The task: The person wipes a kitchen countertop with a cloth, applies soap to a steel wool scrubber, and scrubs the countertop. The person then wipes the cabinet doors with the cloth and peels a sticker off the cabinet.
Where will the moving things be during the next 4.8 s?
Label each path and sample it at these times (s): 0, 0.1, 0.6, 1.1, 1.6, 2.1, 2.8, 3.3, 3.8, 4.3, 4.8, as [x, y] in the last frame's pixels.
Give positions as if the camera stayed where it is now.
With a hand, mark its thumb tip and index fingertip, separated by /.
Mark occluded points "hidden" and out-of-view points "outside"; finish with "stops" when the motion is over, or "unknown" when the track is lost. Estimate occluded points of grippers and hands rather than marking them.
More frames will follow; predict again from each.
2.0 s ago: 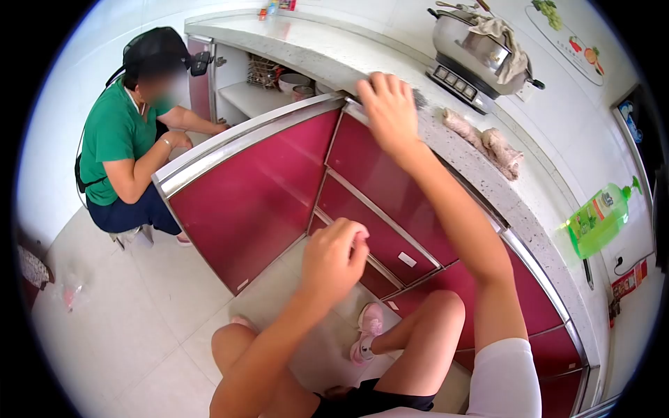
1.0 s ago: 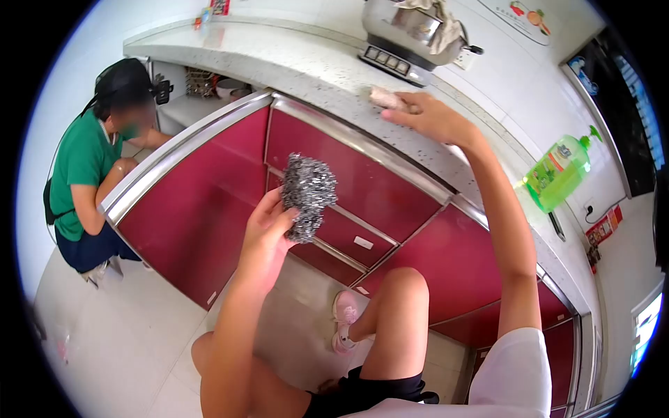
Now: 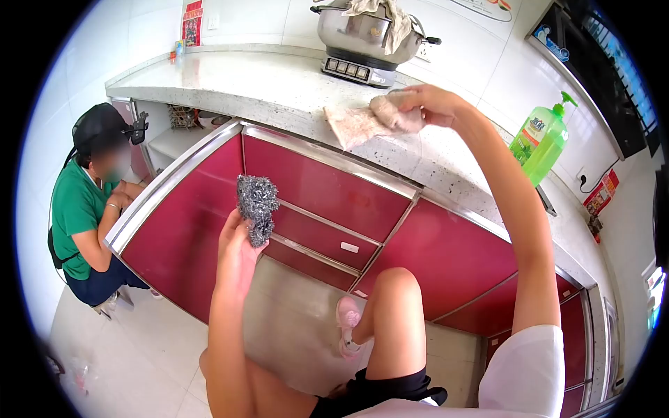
steel wool scrubber: [257, 206] [254, 206] [248, 204] [239, 205] [249, 211] [266, 209] [253, 213] [252, 224] [225, 211] [252, 210] [256, 209]
beige cloth with a red stripe: [374, 118] [387, 108] [382, 110] [402, 120] [430, 176] [346, 140] [229, 113] [200, 109] [178, 53] [425, 174] [422, 231]
left hand: [248, 219]/[253, 204] [246, 219]/[251, 203] [238, 217]/[245, 201] [228, 219]/[235, 204] [236, 221]/[245, 205] [254, 225]/[261, 206] [242, 229]/[245, 212] [243, 236]/[242, 216] [213, 227]/[214, 208] [239, 222]/[248, 208] [244, 221]/[253, 209]
right hand: [399, 107]/[390, 99] [404, 97]/[394, 82] [368, 103]/[375, 84] [400, 138]/[396, 116] [434, 192]/[416, 170] [350, 155]/[328, 132] [242, 111]/[218, 105] [200, 112]/[194, 104] [173, 58]/[174, 41] [449, 165]/[426, 151] [438, 238]/[432, 210]

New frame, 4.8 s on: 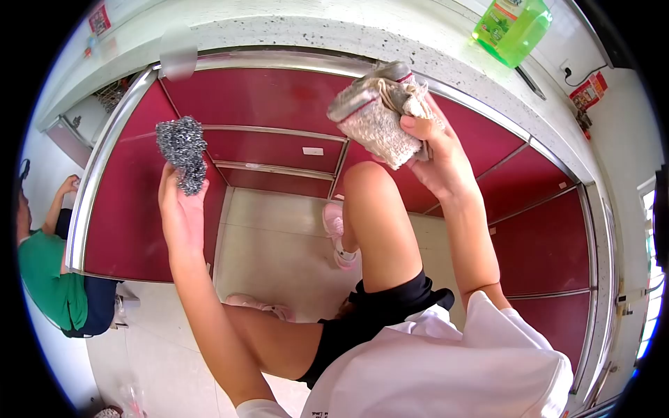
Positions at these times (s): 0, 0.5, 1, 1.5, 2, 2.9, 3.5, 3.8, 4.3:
steel wool scrubber: [183, 149] [200, 153] [207, 155] [214, 143] [193, 155] [167, 174] [185, 148] [188, 146] [182, 163]
beige cloth with a red stripe: [383, 113] [408, 59] [390, 44] [328, 35] [170, 48] [380, 39] [165, 51] [122, 67] [92, 96]
left hand: [173, 169]/[181, 151] [188, 167]/[194, 152] [196, 170]/[201, 154] [194, 166]/[198, 146] [180, 178]/[179, 162] [153, 193]/[158, 168] [171, 172]/[173, 155] [172, 172]/[175, 154] [166, 186]/[166, 167]
right hand: [405, 118]/[391, 84] [419, 62]/[410, 37] [366, 43]/[372, 35] [319, 43]/[308, 39] [173, 56]/[159, 54] [382, 48]/[364, 28] [172, 56]/[153, 50] [130, 67]/[116, 70] [102, 92]/[87, 101]

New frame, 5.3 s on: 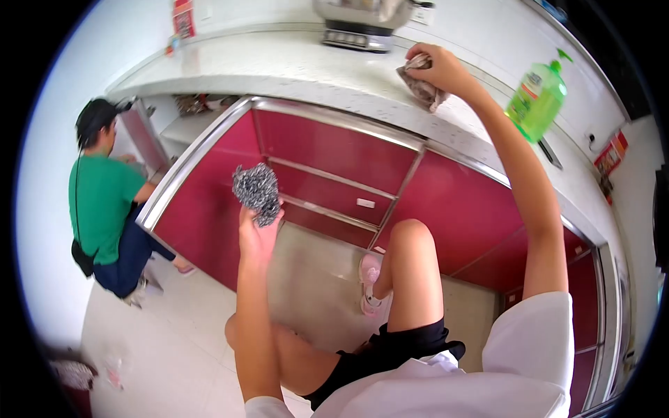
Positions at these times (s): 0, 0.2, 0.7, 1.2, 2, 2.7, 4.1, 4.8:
steel wool scrubber: [257, 191] [299, 186] [369, 84] [387, 64] stops
beige cloth with a red stripe: [422, 82] [447, 95] [433, 102] [448, 106] [541, 263] [548, 289] [556, 334] [559, 343]
left hand: [251, 203]/[260, 187] [293, 196]/[299, 182] [355, 84]/[351, 67] [386, 60]/[377, 43] [554, 242]/[552, 241] [554, 263]/[553, 269] [553, 327]/[558, 322] [599, 357]/[612, 353]
right hand: [408, 77]/[408, 61] [444, 95]/[452, 71] [413, 96]/[424, 68] [446, 104]/[448, 87] [550, 259]/[540, 246] [555, 299]/[551, 297] [566, 345]/[554, 343] [564, 350]/[563, 339]

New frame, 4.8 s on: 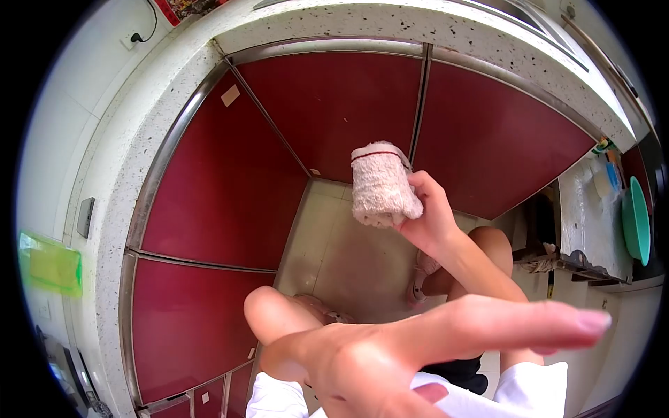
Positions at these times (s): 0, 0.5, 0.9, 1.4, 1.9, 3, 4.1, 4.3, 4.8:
beige cloth with a red stripe: [383, 185] [377, 213] [533, 177] [558, 118] [593, 144] [586, 138] [601, 151] [592, 141] [498, 85]
left hand: [460, 416]/[582, 213] outside/[598, 366] outside [491, 379]/[536, 375] [485, 298]/[531, 292] [461, 178]/[444, 138] [462, 153]/[455, 106] [463, 153]/[453, 108] [454, 155]/[452, 116]
right hand: [406, 170]/[378, 169] [377, 197]/[357, 186] [556, 173]/[538, 159] [551, 124]/[556, 117] [594, 133]/[600, 137] [582, 125]/[586, 128] [603, 140]/[606, 142] [591, 127]/[593, 128] [492, 72]/[503, 73]

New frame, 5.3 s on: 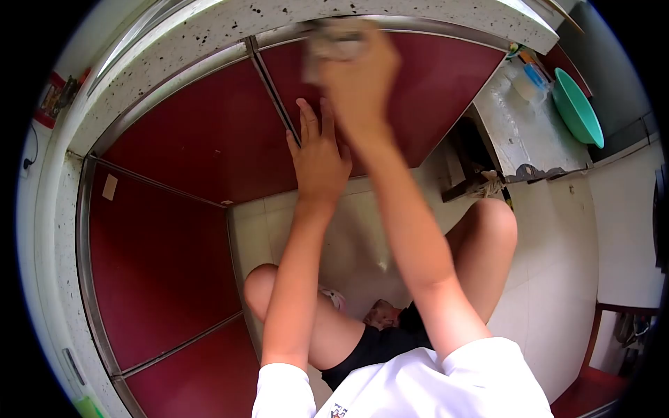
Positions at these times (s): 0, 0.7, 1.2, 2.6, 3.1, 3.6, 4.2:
beige cloth with a red stripe: [332, 47] [279, 54] [509, 60] [238, 72] [253, 104] [334, 122] [384, 55]
left hand: [337, 141]/[324, 103] [341, 139]/[338, 110] [340, 135]/[339, 114] [336, 148]/[324, 115] [342, 143]/[325, 108] [331, 140]/[317, 121] [271, 141]/[280, 125]
right hand: [323, 43]/[335, 33] [278, 58]/[296, 44] [518, 61]/[521, 55] [237, 86]/[249, 44] [263, 95]/[250, 84] [352, 115]/[324, 103] [366, 70]/[374, 32]

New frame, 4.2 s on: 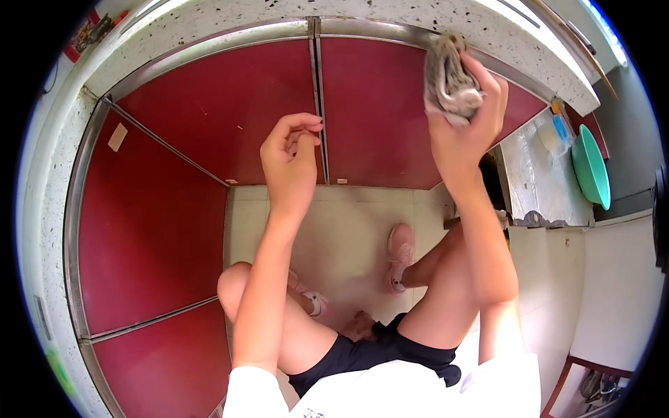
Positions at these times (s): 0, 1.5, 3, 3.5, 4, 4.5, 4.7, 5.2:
beige cloth with a red stripe: [451, 79] [362, 75] [399, 138] [404, 132] [443, 95] [488, 103] [448, 126] [521, 122]
left hand: [307, 132]/[321, 118] [280, 117]/[252, 68] [358, 85]/[333, 42] [360, 88]/[337, 44] [366, 88]/[340, 45] stops
right hand: [427, 88]/[451, 55] [355, 87]/[365, 72] [388, 162]/[388, 149] [387, 153]/[391, 146] [425, 104]/[434, 104] [469, 109]/[478, 101] [437, 137]/[442, 129] [513, 107]/[525, 103]

